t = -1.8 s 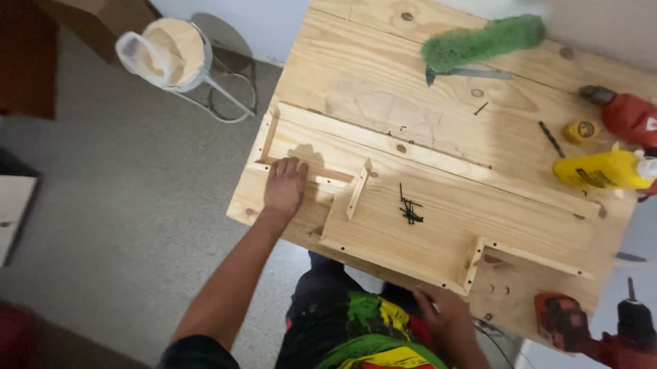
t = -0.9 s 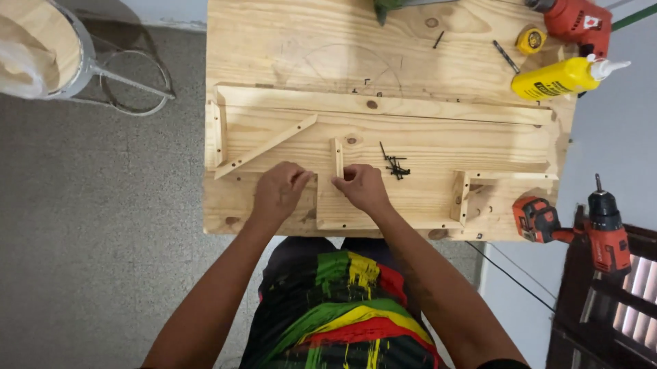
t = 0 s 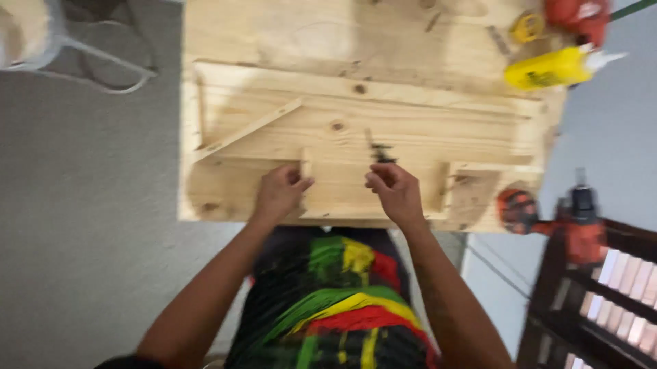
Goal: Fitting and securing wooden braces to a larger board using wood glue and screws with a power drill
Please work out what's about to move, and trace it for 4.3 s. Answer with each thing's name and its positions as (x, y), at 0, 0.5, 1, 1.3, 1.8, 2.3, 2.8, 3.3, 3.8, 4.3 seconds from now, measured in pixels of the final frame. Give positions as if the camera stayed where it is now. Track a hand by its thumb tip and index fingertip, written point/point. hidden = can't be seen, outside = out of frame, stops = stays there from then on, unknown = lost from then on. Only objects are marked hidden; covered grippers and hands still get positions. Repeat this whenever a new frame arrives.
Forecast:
short mitered wooden brace: (306, 180) (298, 181) (308, 181) (314, 179) (307, 185) (293, 185) (305, 177) (302, 180) stops
left hand: (310, 179)/(299, 172) (308, 176)/(298, 176) (299, 195)/(310, 177) (311, 184)/(309, 175) (312, 186)/(306, 176) (299, 183)/(297, 181) (301, 188)/(306, 176) stops
right hand: (366, 177)/(369, 167) (400, 170)/(400, 162) (332, 198)/(327, 178) (326, 191)/(327, 165) (315, 176)/(312, 162) (326, 196)/(319, 185) (300, 209)/(306, 188) (298, 213)/(303, 190) (312, 200)/(310, 190) (309, 203)/(309, 190)

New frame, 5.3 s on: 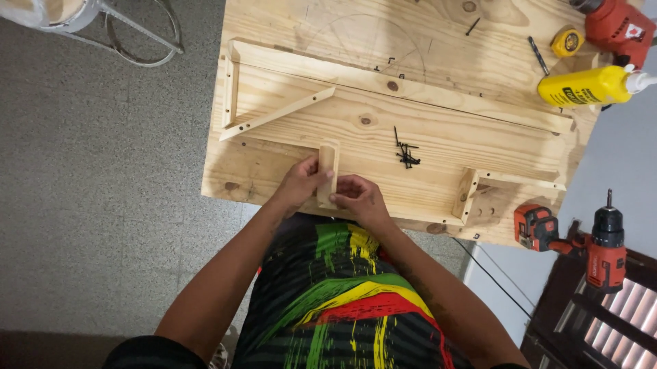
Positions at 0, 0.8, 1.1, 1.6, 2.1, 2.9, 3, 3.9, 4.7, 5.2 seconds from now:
left hand: (332, 173)/(332, 157) (332, 177)/(322, 159) (332, 177)/(322, 159) (340, 184)/(328, 164) (336, 176)/(327, 158) (335, 189)/(324, 167) (338, 191)/(321, 166) (339, 202)/(325, 186) (327, 191)/(320, 178) (336, 199)/(322, 180)
right hand: (328, 200)/(333, 180) (328, 198)/(332, 182) (326, 198)/(332, 181) (324, 200)/(330, 180) (324, 201)/(333, 177) (355, 155)/(357, 146) (342, 164)/(345, 153) (331, 171)/(332, 156) (337, 155)/(342, 140) (333, 153)/(335, 140)

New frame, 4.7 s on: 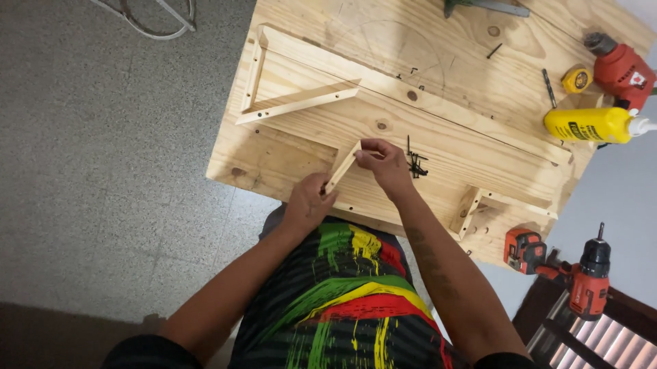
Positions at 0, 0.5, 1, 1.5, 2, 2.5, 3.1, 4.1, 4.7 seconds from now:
left hand: (338, 190)/(332, 177) (346, 199)/(334, 179) (345, 200)/(332, 180) (340, 192)/(329, 179) (338, 183)/(330, 171) (339, 183)/(330, 169) (342, 184)/(334, 164) (324, 189)/(315, 179) (334, 191)/(329, 183)
right hand: (355, 156)/(361, 142) (351, 153)/(354, 140) (351, 150)/(353, 138) (353, 150)/(354, 141) (350, 149)/(355, 142) (348, 151)/(351, 144) (350, 153)/(349, 145) (358, 166)/(361, 158) (337, 139)/(339, 135)

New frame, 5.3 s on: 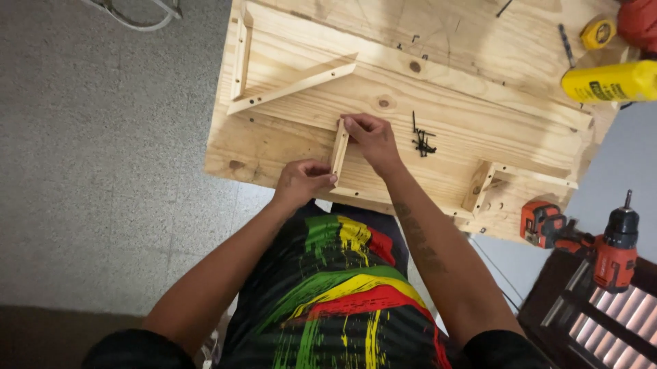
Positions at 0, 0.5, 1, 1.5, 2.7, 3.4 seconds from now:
short mitered wooden brace: (339, 152) (339, 151) (341, 149) (342, 155) (333, 154) (305, 175)
left hand: (338, 177)/(330, 167) (338, 176)/(331, 167) (342, 174)/(335, 162) (349, 162)/(340, 140) (342, 162)/(337, 138) (304, 160)/(315, 153)
right hand: (342, 119)/(340, 116) (356, 118)/(346, 117) (345, 138)/(352, 110) (338, 189)/(334, 185) (362, 179)/(363, 171) (357, 184)/(358, 176)

